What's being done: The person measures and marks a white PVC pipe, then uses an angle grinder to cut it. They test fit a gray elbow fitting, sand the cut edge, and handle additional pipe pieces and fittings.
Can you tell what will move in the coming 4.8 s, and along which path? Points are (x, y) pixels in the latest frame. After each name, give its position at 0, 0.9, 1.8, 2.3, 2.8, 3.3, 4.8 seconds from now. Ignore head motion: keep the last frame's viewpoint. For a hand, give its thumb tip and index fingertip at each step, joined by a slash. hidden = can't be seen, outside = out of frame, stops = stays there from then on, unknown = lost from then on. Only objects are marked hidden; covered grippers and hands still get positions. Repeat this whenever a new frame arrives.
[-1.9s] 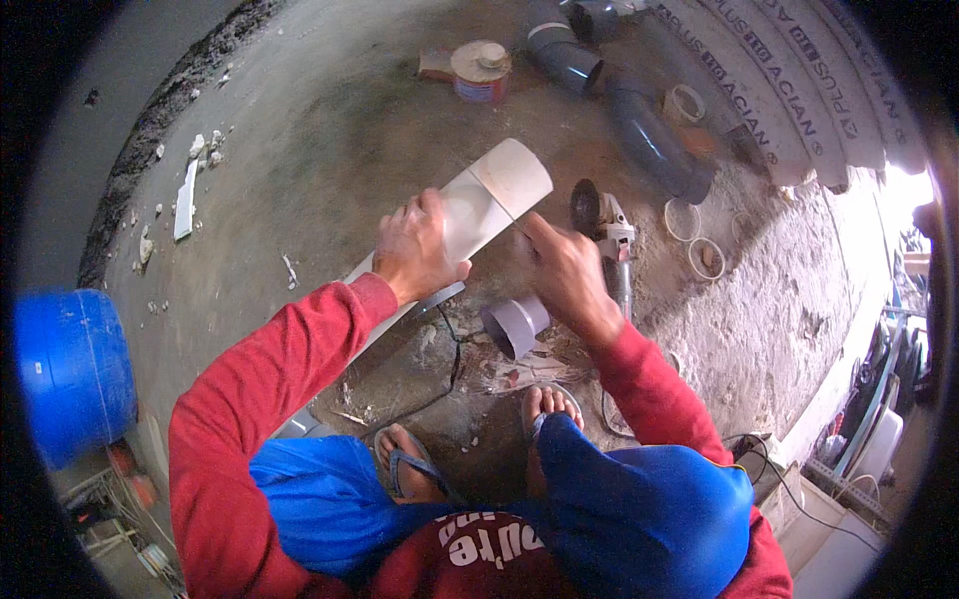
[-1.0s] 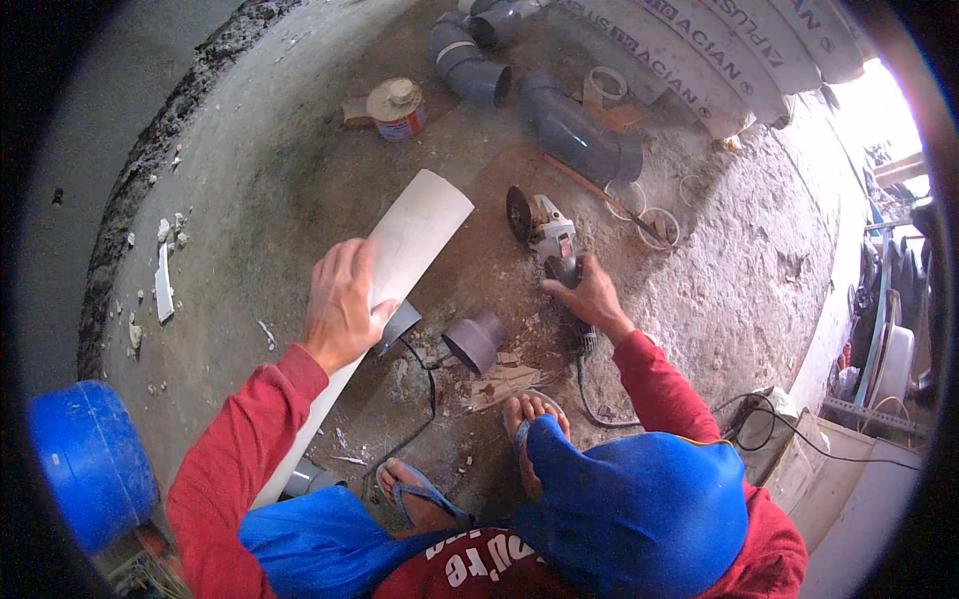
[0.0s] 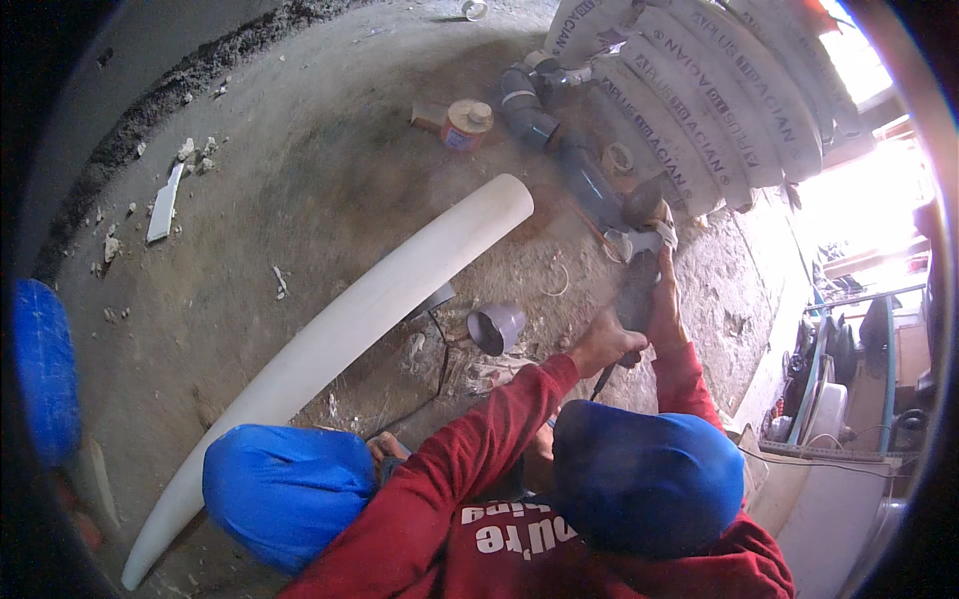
long white PVC pipe: (312, 359) (312, 359) (294, 365) stops
angle grinder: (641, 270) (606, 247) (571, 245) (566, 241) (562, 240) (563, 239) (555, 227)
left hand: (644, 341)/(644, 315) (513, 287)/(497, 269) (366, 345)/(347, 282) stops
right hand: (671, 245)/(638, 254) (585, 259)/(584, 236) (559, 268)/(562, 243) (556, 265)/(559, 237) (554, 261)/(554, 233) (551, 261)/(554, 233) (544, 249)/(544, 223)

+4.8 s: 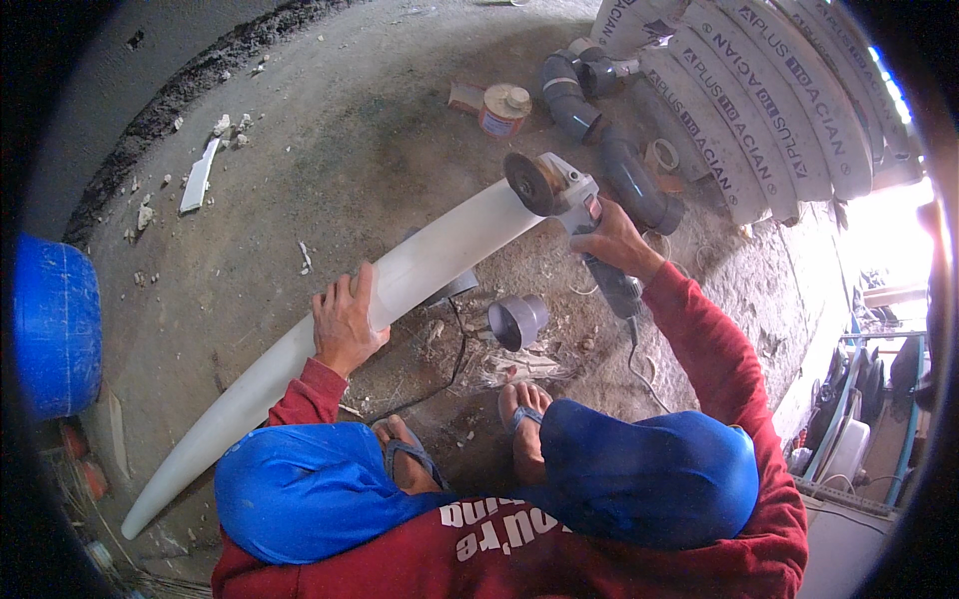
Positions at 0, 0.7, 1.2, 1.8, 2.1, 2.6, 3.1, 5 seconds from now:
angle grinder: (584, 222) (583, 223) (586, 226) (585, 227) (584, 226) (581, 227) (583, 230) (584, 241)

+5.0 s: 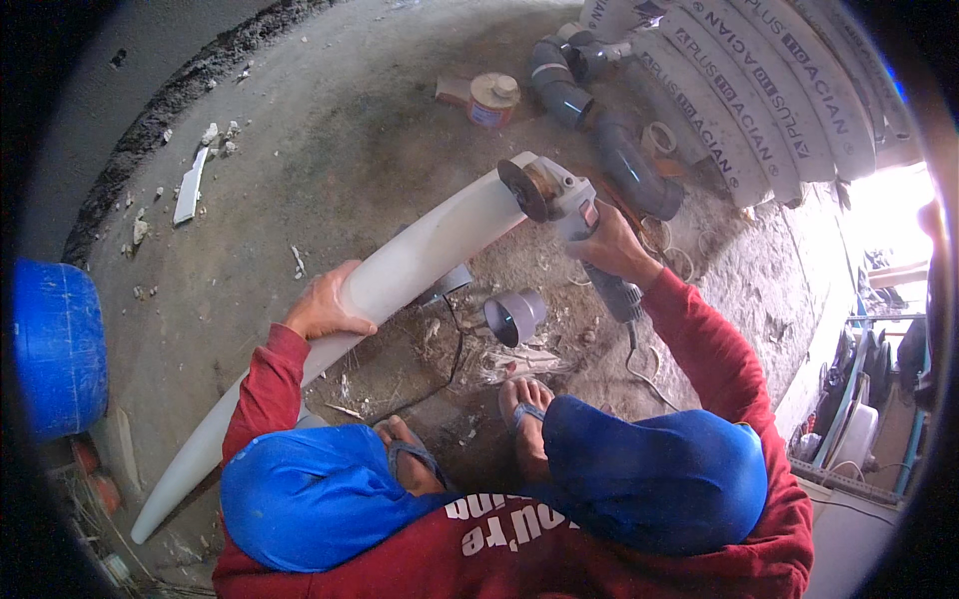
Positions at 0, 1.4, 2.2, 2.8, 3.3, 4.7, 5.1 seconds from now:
left hand: (369, 330)/(365, 270) (363, 319)/(372, 277) (370, 315)/(353, 252) stops

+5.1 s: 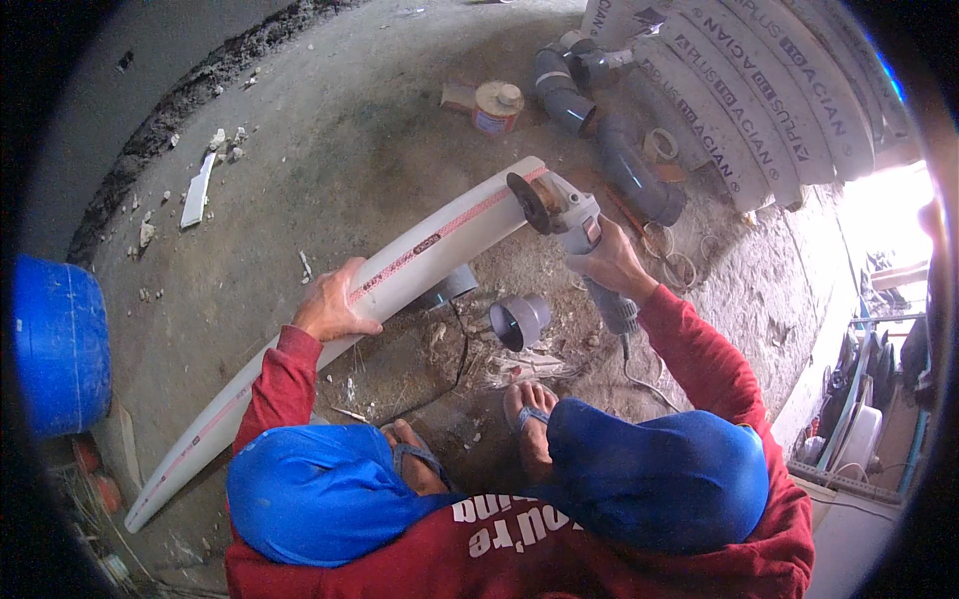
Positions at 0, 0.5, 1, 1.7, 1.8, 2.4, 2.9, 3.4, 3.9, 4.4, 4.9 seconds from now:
left hand: (375, 327)/(365, 264) (375, 330)/(373, 270) (374, 332)/(380, 279) (368, 331)/(384, 282) (368, 330)/(385, 282) (390, 329)/(370, 265) (383, 320)/(371, 260) (385, 326)/(371, 258) (388, 324)/(375, 261) (387, 325)/(379, 261) (384, 327)/(389, 268)

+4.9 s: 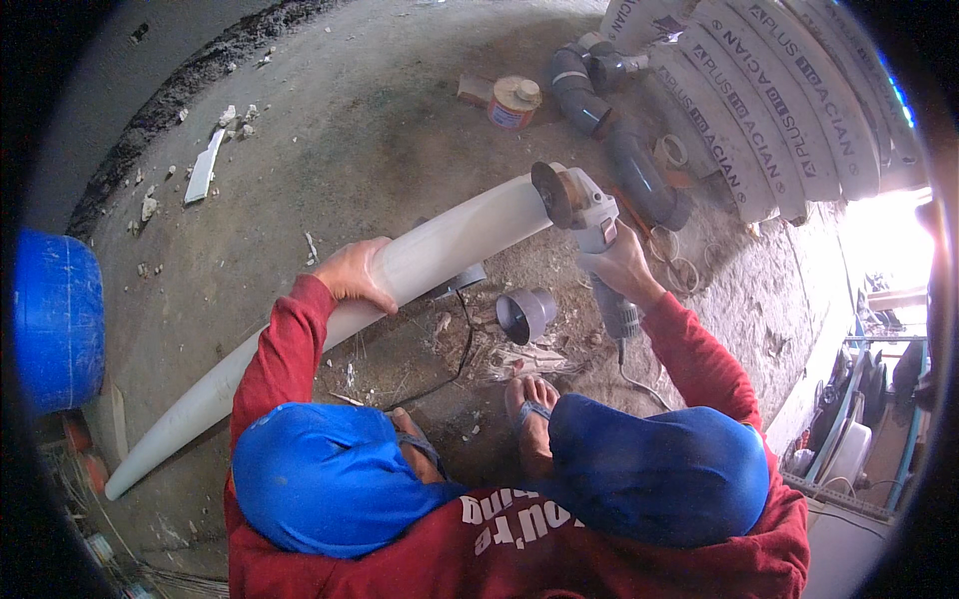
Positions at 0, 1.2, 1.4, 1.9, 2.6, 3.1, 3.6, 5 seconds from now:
long white PVC pipe: (327, 317) (313, 315) (313, 314) (308, 322) (328, 309) (343, 299) (340, 296) (279, 267)
angle grinder: (598, 238) (598, 238) (598, 251) (653, 243) (669, 258) (712, 303) (721, 320) (709, 334)
left hand: (391, 313)/(398, 254) (392, 306)/(381, 239) (391, 306)/(380, 240) (391, 321)/(384, 231) (385, 312)/(384, 226) (367, 329)/(371, 241) (368, 326)/(372, 241) (350, 254)/(348, 189)
right hand: (582, 257)/(588, 230) (584, 257)/(587, 232) (579, 263)/(587, 237) (634, 236)/(635, 230) (686, 237)/(662, 240) (721, 297)/(700, 285) (730, 318)/(711, 307) (699, 348)/(701, 348)

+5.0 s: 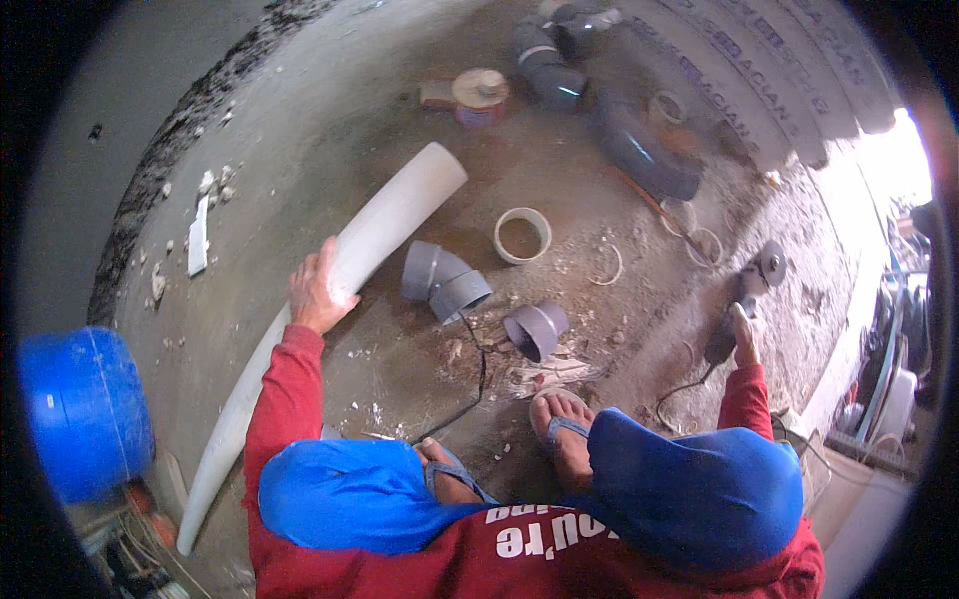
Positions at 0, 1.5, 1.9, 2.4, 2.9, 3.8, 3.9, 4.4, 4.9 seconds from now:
long white PVC pipe: (288, 322) (280, 359) stops
short white PVC pipe ring: (521, 235) (331, 216) (222, 313) (232, 309) (240, 281) (254, 216) (249, 222) (312, 162) (232, 234)
left hand: (350, 298)/(330, 237) (397, 289)/(294, 185) (204, 303)/(226, 271) (242, 321)/(225, 250) (259, 287)/(219, 237) (193, 254)/(199, 263) (221, 253)/(213, 257) (211, 260)/(235, 283) (203, 234)/(219, 222)
right hand: (733, 322)/(735, 320) (353, 245)/(366, 243) (225, 203)/(242, 197) (226, 218)/(241, 219) (233, 231)/(249, 228) (258, 152)/(259, 173) (260, 155)/(261, 177) (298, 116)/(308, 134) (249, 219)/(248, 207)

